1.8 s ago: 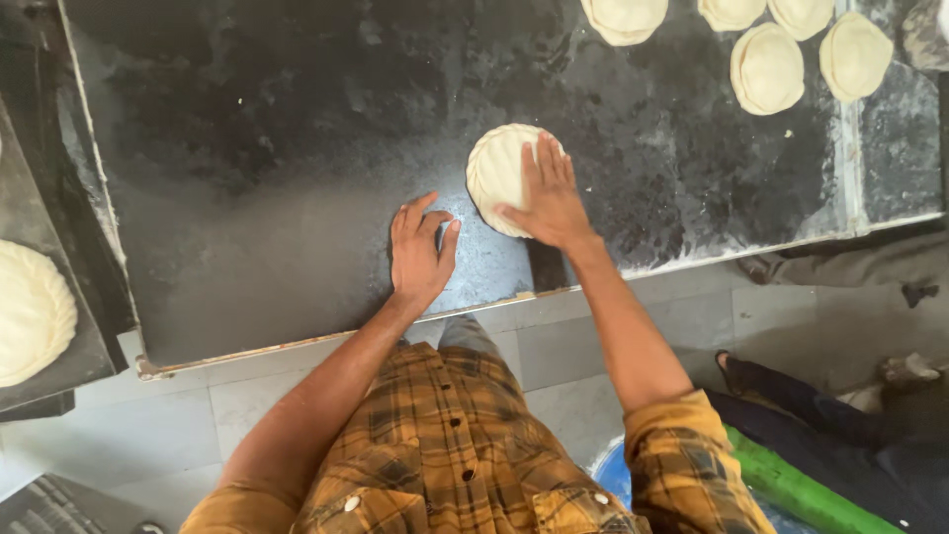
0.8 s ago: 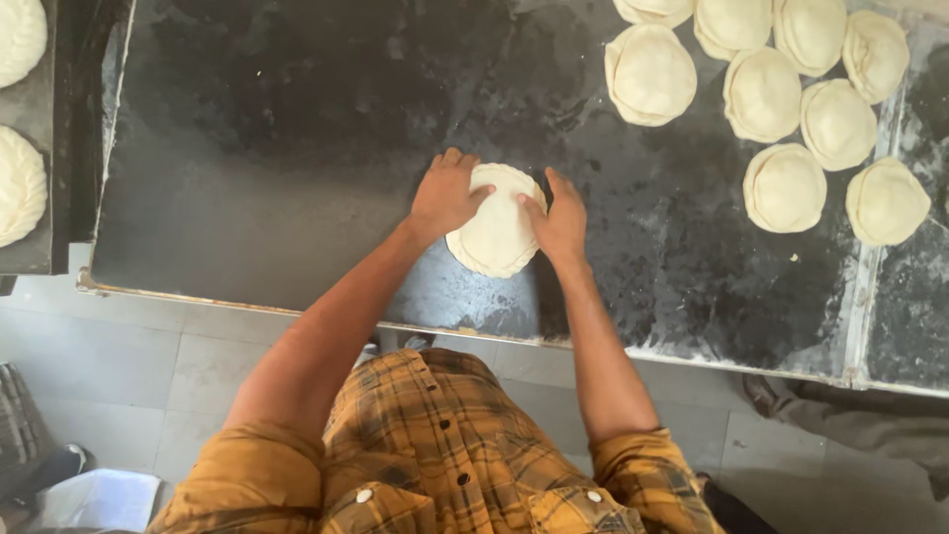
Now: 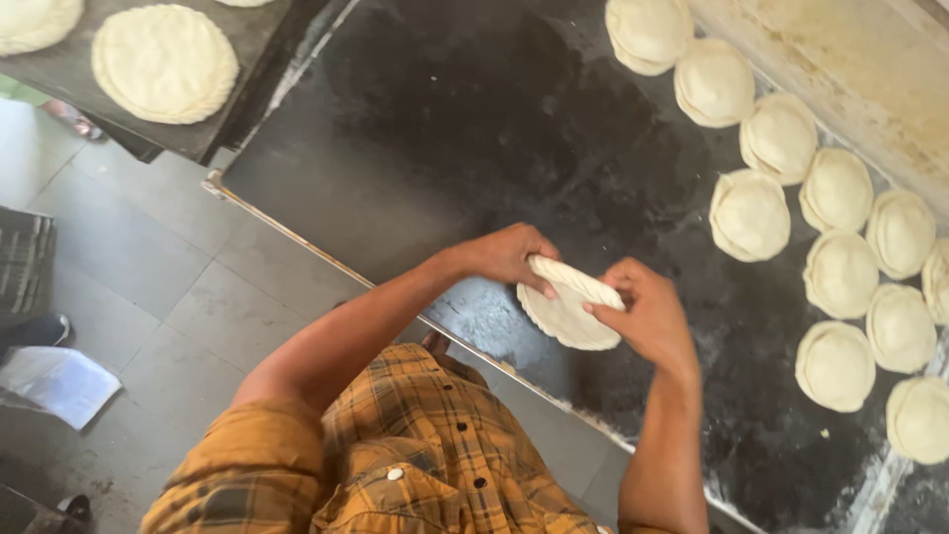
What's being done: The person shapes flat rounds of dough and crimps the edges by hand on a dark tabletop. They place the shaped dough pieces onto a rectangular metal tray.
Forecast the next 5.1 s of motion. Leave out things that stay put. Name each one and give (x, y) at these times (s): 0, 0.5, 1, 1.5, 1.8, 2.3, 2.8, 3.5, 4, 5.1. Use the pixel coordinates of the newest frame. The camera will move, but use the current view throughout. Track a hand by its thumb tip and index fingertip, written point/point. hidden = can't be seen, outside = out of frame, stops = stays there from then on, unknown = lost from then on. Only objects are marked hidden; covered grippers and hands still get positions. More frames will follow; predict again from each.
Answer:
crimped flat dough round: (571, 301) (382, 117) outside outside outside outside outside outside outside hidden
dark rectangular metal tray: (141, 52) (141, 52) (141, 52) (141, 52) (141, 52) (283, 50) outside outside outside hidden
left hand: (552, 300)/(559, 282) (360, 83)/(371, 81) outside outside (172, 58)/(145, 37) (163, 82)/(162, 105) (68, 21)/(86, 58) outside outside (501, 250)/(501, 250)
right hand: (589, 307)/(604, 288) (429, 150)/(442, 111) outside (278, 38)/outside (324, 21)/outside (462, 201)/(474, 205) (478, 147)/(474, 162) outside outside (494, 358)/(506, 359)

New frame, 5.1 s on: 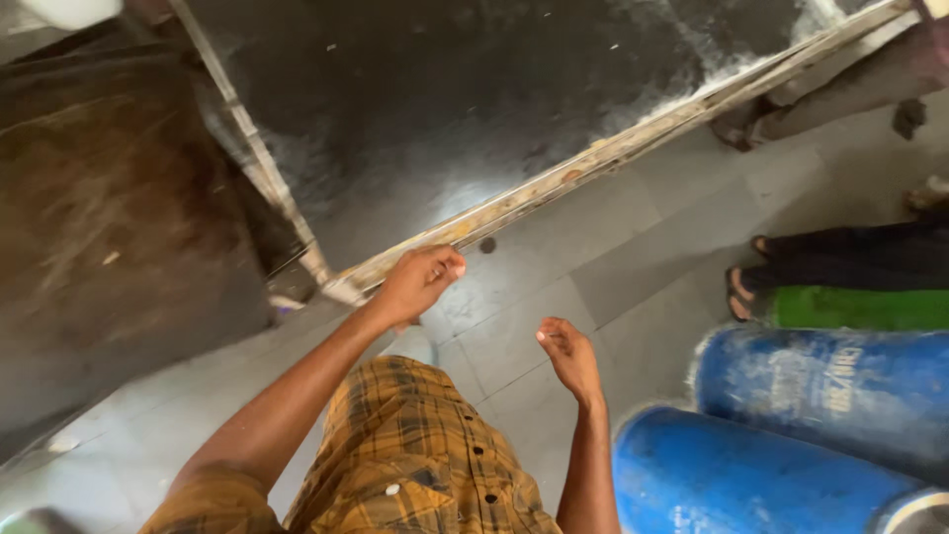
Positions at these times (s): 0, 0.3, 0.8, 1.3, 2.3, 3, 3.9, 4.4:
domed stuffed dough round: (597, 45) (597, 45) (597, 45) outside (500, 104) (544, 98) (552, 108) (544, 108)
left hand: (463, 270)/(459, 269) (496, 186)/(493, 174) (504, 13)/(484, 19) outside (452, 159)/(412, 135) (524, 173)/(483, 144) (525, 162)/(495, 128) (559, 205)/(542, 169)
right hand: (540, 336)/(545, 325) (575, 259)/(571, 252) (606, 16)/(604, 13) outside (521, 141)/(529, 114) (535, 157)/(522, 106) (566, 202)/(548, 142) (565, 231)/(551, 165)

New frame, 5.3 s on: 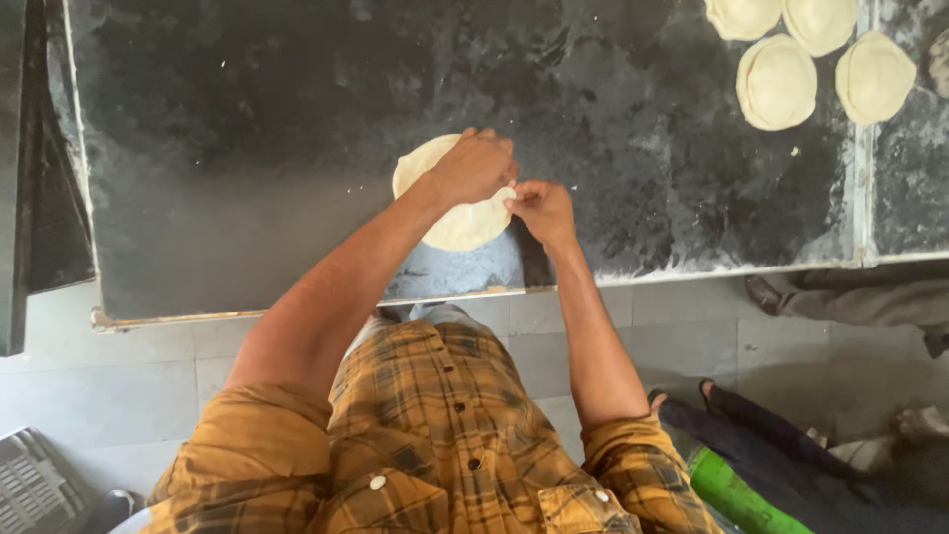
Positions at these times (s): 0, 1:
domed stuffed dough round: (452, 193) (485, 183)
left hand: (505, 179)/(505, 183) (407, 181)/(407, 161)
right hand: (505, 199)/(511, 191) (526, 235)/(530, 212)

